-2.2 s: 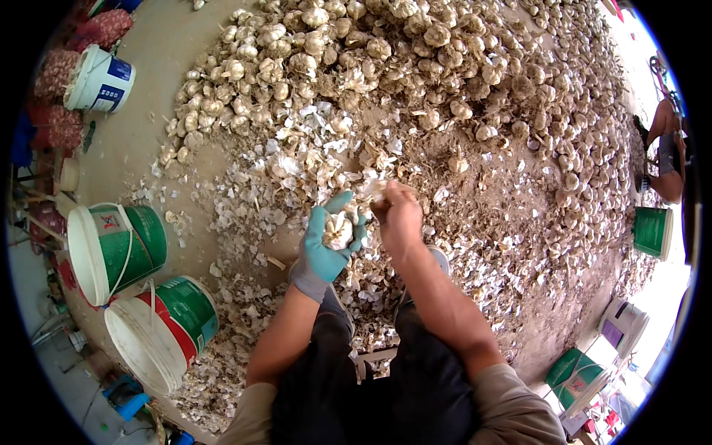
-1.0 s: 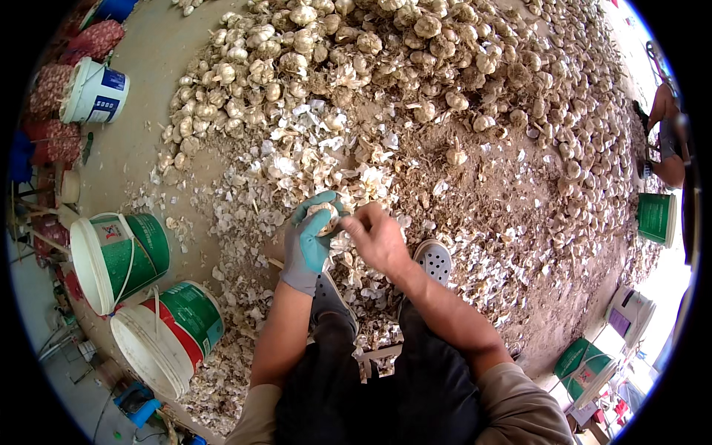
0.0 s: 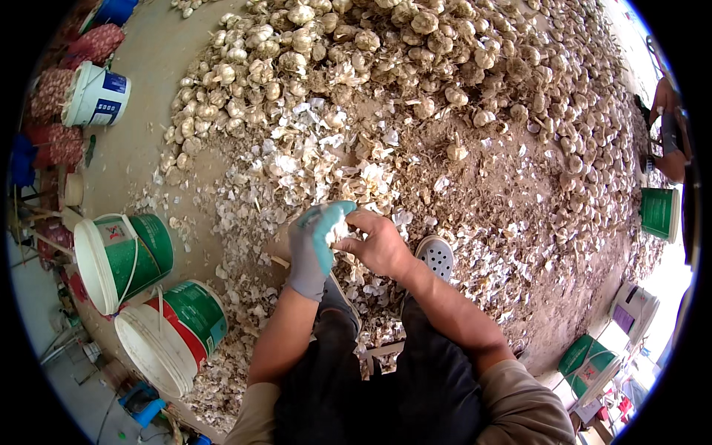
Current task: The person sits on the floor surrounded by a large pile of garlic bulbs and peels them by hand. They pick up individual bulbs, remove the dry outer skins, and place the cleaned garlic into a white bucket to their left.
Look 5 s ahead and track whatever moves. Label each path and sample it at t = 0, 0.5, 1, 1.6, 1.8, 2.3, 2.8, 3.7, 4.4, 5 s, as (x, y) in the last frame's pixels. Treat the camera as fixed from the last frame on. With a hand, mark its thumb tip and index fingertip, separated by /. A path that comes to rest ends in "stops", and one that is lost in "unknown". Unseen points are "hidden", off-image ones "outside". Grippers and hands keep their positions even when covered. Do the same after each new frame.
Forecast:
white garlic bulb: (336, 230) (327, 226) (322, 221) (324, 226) (330, 220) (322, 231) (318, 236) (337, 255) (353, 270) (361, 265)
garlic bulb with dry skin: (457, 151) (457, 151) (457, 151) (457, 151) (457, 151) (457, 151) (457, 151) (471, 149) (362, 202) (328, 229)
left hand: (333, 214)/(339, 204) (326, 214)/(334, 206) (318, 215)/(321, 205) (308, 202)/(323, 201) (307, 203)/(335, 197) (303, 203)/(325, 199) (296, 207)/(321, 202) (323, 216)/(347, 211) (343, 230)/(340, 218) (310, 212)/(327, 200)
right hand: (336, 245)/(339, 221) (338, 245)/(341, 218) (330, 238)/(339, 214) (328, 242)/(342, 225) (338, 237)/(348, 210) (334, 242)/(337, 217) (332, 247)/(329, 225) (458, 145)/(462, 147) (347, 204)/(346, 213) (337, 241)/(336, 224)

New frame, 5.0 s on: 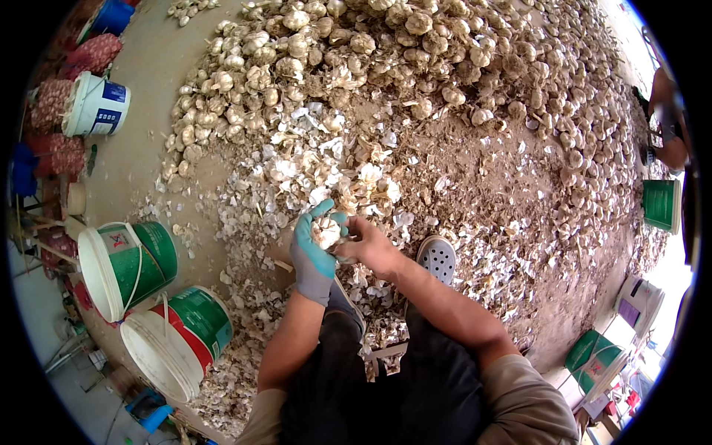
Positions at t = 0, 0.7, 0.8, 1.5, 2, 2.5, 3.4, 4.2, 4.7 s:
garlic bulb with dry skin: (326, 231) (358, 216) (359, 218) (342, 237) (337, 228) (324, 230) (329, 235) (331, 232) (340, 238)
left hand: (310, 215)/(327, 203) (336, 224)/(341, 204) (334, 223)/(339, 206) (328, 210)/(343, 206) (336, 228)/(340, 216) (330, 235)/(331, 216) (312, 209)/(334, 209) (298, 217)/(328, 209) (269, 203)/(275, 196)
right hand: (337, 243)/(336, 227) (347, 237)/(347, 229) (347, 238)/(343, 230) (342, 250)/(347, 220) (349, 241)/(349, 206) (348, 244)/(335, 203) (338, 247)/(338, 229) (345, 238)/(344, 225) (344, 245)/(338, 227)

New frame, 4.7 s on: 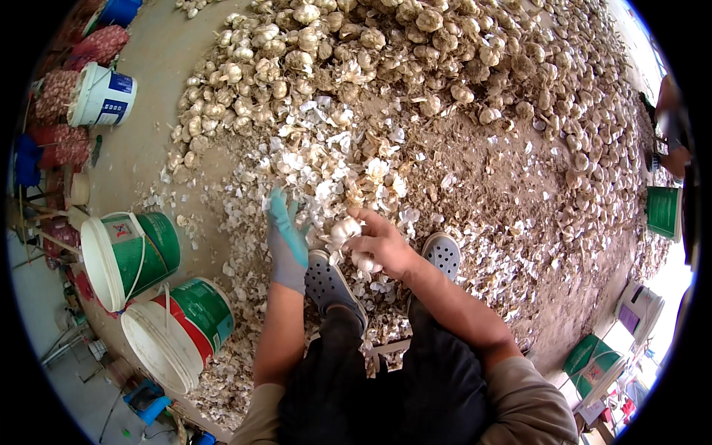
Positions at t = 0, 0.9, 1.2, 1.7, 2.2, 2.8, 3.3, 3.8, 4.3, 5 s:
dusty garlic bulb: (431, 106) (431, 106) (431, 106) (333, 165) (325, 203) (335, 204) (342, 188) (344, 196) (341, 195) (332, 199)
left hand: (274, 196)/(281, 189) (132, 255)/(153, 239) (317, 222)/(320, 209) (317, 170)/(352, 173) (320, 193)/(346, 187) (324, 200)/(337, 193) (320, 190)/(335, 175) (314, 192)/(336, 193) (315, 190)/(333, 186) (302, 185)/(334, 187)
right hand: (348, 240)/(342, 222) (348, 263)/(348, 250) (418, 141)/(423, 131) (342, 185)/(334, 180) (377, 180)/(367, 184) (387, 179)/(383, 180) (332, 217)/(350, 198) (337, 204)/(340, 207) (334, 217)/(346, 196) (331, 224)/(337, 212)

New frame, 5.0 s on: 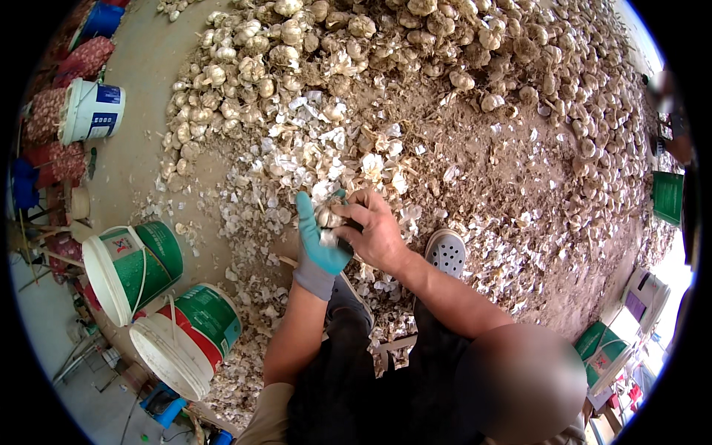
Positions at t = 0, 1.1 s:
dusty garlic bulb: (329, 217) (267, 309)
left hand: (301, 188)/(335, 189) (253, 299)/(265, 295)
right hand: (333, 229)/(339, 215) (455, 244)/(462, 249)

